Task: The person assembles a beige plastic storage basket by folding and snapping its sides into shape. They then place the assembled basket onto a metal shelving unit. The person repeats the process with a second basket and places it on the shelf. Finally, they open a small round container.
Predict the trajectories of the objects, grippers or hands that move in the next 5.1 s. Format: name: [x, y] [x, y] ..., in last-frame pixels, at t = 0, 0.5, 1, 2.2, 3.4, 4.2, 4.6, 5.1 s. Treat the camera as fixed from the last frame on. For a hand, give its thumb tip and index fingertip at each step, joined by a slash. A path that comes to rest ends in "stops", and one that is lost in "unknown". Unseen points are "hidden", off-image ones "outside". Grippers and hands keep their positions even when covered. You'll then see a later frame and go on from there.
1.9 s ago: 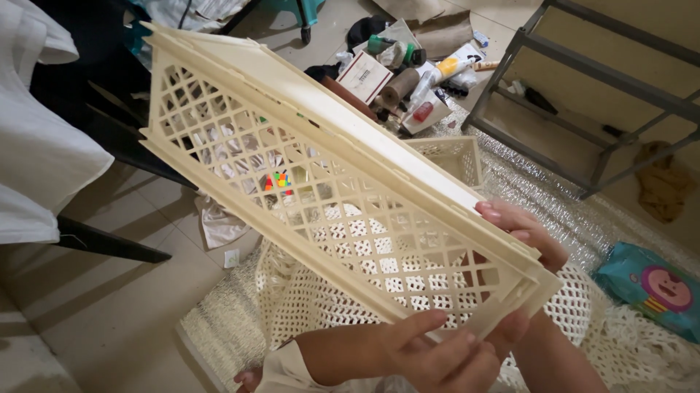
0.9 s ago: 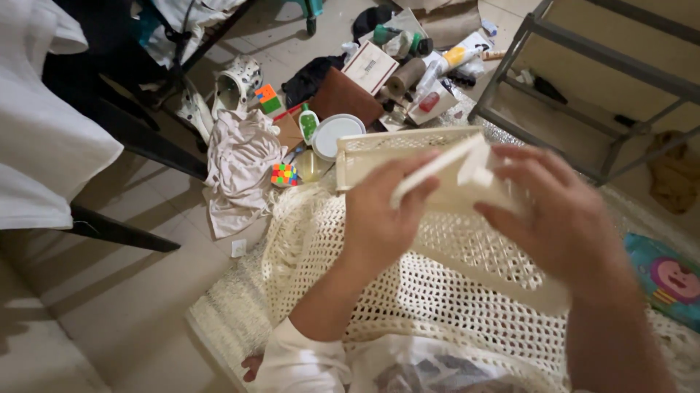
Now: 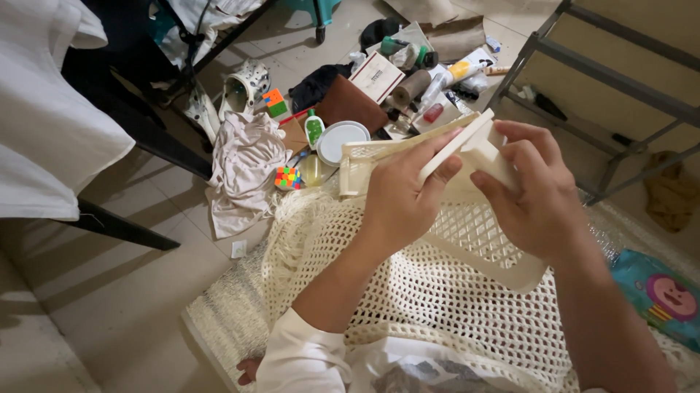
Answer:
beige plastic lattice basket: [479, 207] [471, 210] [466, 215] [496, 193] [465, 156] outside outside outside
gray metal rack frame: [607, 100] [607, 100] [607, 100] [607, 100] [607, 100] [607, 100] [607, 100] [581, 88]
left hand: [459, 159]/[459, 129] [456, 178]/[456, 142] [450, 192]/[457, 159] [421, 215]/[431, 179] [438, 188]/[451, 142] [519, 135]/[519, 118] [620, 107]/[608, 117] [552, 97]/[549, 96]
right hand: [475, 177]/[501, 163] [469, 186]/[486, 164] [462, 204]/[480, 182] [459, 229]/[472, 204] [447, 187]/[462, 167] outside outside outside

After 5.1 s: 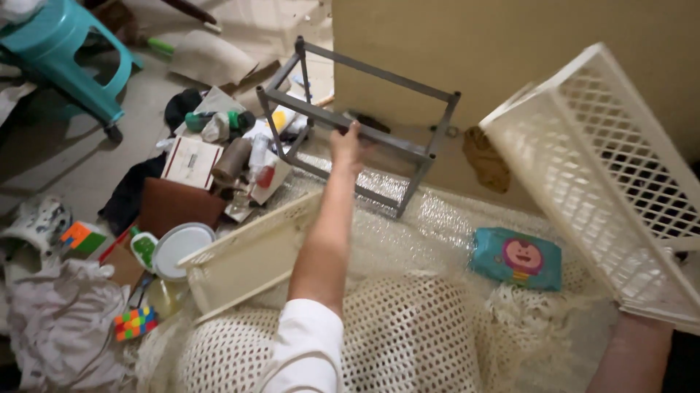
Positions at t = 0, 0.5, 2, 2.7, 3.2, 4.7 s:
beige plastic lattice basket: [602, 186] [537, 204] [612, 134] [376, 105] [310, 145] [328, 135]
gray metal rack frame: [359, 126] [339, 140] [346, 179] outside outside outside
left hand: [357, 121]/[355, 119] [346, 147]/[345, 141] [396, 161]/[380, 161] [238, 334]/[277, 324] outside/[265, 372] outside/[276, 386]
right hand: [691, 250]/[671, 237] [638, 251]/[615, 236] outside/[696, 152] [439, 129]/[398, 116] [394, 168]/[350, 127] [376, 154]/[373, 121]

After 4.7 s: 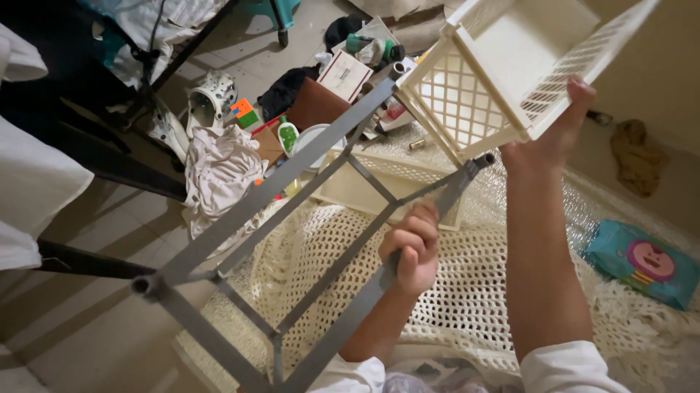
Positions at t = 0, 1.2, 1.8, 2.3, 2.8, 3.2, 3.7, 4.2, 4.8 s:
beige plastic lattice basket: [514, 66] [509, 61] [495, 65] [484, 77] [410, 114] [324, 147] [357, 129] [574, 61] outside
gray metal rack frame: [312, 235] [307, 232] [304, 235] [306, 233] [299, 220] [247, 267] [273, 278] [519, 155] [548, 125]
left hand: [407, 254]/[419, 249] [387, 263]/[404, 261] [393, 258]/[410, 255] [396, 241]/[411, 237] [386, 212]/[366, 171] [395, 195]/[409, 160] [355, 177]/[381, 149] [523, 121]/[516, 108] [589, 136]/[569, 121]
right hand: [571, 85]/[559, 66] [576, 78]/[567, 57] [580, 85]/[556, 49] [559, 94]/[555, 77] [493, 104]/[543, 70] [370, 164]/[374, 166] [267, 204]/[293, 189] [378, 133]/[404, 128] [525, 68]/[537, 62]

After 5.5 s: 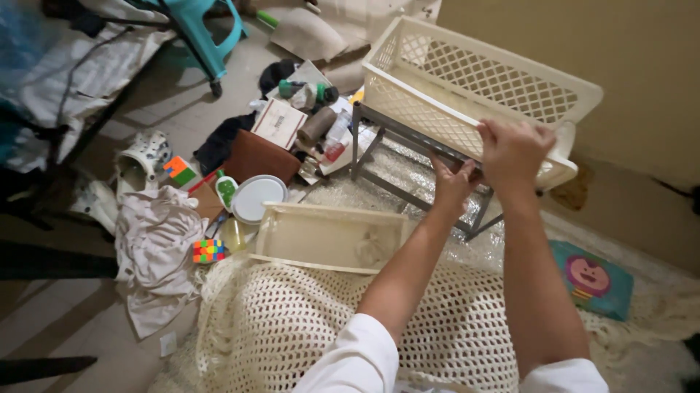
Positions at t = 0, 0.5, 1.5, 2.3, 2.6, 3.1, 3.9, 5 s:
beige plastic lattice basket: [476, 104] [497, 77] [380, 205] stops
beige plastic lattice basket: [330, 238] [330, 238] [341, 241] [334, 259] [354, 270] [354, 255] [347, 262] [357, 258]
gray metal rack frame: [432, 164] [447, 152] [394, 181] stops
left hand: [470, 164]/[429, 149] [465, 152]/[440, 134] [288, 236]/[286, 229] [271, 281]/[267, 262] [308, 297]/[293, 269] [311, 306]/[293, 276] [314, 307]/[295, 274] [333, 304]/[313, 271]
right hand: [482, 126]/[484, 127] [508, 154]/[520, 127] [406, 235]/[416, 224] [421, 194]/[433, 170] [377, 226]/[388, 205] [368, 217]/[389, 199] [368, 236]/[369, 229] [348, 287]/[347, 283]

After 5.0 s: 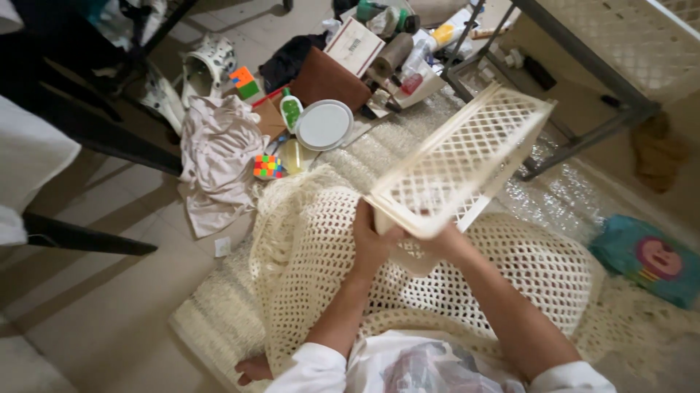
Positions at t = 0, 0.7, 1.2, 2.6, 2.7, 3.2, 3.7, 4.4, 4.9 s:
beige plastic lattice basket: [459, 169] [456, 162] [461, 170] [468, 201] [462, 208] [450, 215] [446, 202] [438, 153] [430, 180]
crumpled white wipe: hidden [412, 202] [420, 179] [421, 200] hidden hidden hidden [452, 225] [568, 118]
left hand: [400, 225]/[384, 191] [404, 230]/[387, 188] [408, 232]/[392, 187] [408, 246]/[401, 199] [408, 248]/[399, 202] [394, 255]/[386, 210] [408, 244]/[405, 197] [385, 218]/[364, 177] [366, 241]/[340, 198]
right hand: [412, 215]/[410, 212] [417, 219]/[408, 201] [421, 217]/[411, 202] [424, 206]/[422, 197] [436, 196]/[433, 188] [497, 153]/[491, 148] [464, 164]/[457, 161] [447, 251]/[441, 241] [542, 125]/[539, 120]

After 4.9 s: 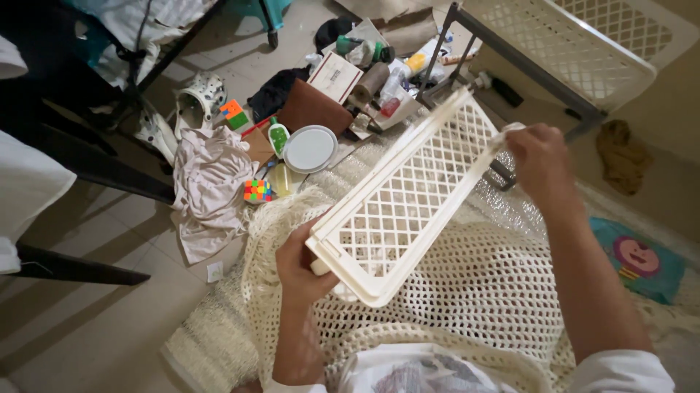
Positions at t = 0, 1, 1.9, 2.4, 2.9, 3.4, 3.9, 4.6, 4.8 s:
beige plastic lattice basket: [405, 196] [423, 161] [421, 165] [421, 149] [389, 124] [393, 131] [398, 123] [397, 128] [388, 126]
crumpled white wipe: [505, 136] [443, 139] [560, 81] [497, 85] [375, 197] [390, 159] [351, 229] [442, 134] [406, 207]
left hand: [347, 258]/[321, 218] [344, 228]/[362, 219] [344, 230]/[361, 218] [351, 226]/[368, 214] [340, 209]/[351, 195] [351, 211]/[356, 195] [346, 204]/[359, 197] [348, 215]/[360, 198] [344, 213]/[354, 200]
right hand: [510, 142]/[508, 137] [438, 159]/[435, 150] [564, 86]/[586, 56] [498, 98]/[503, 85] [379, 194]/[375, 195] [392, 182]/[393, 169] [374, 241]/[367, 234] [442, 156]/[450, 155] [400, 214]/[402, 211]

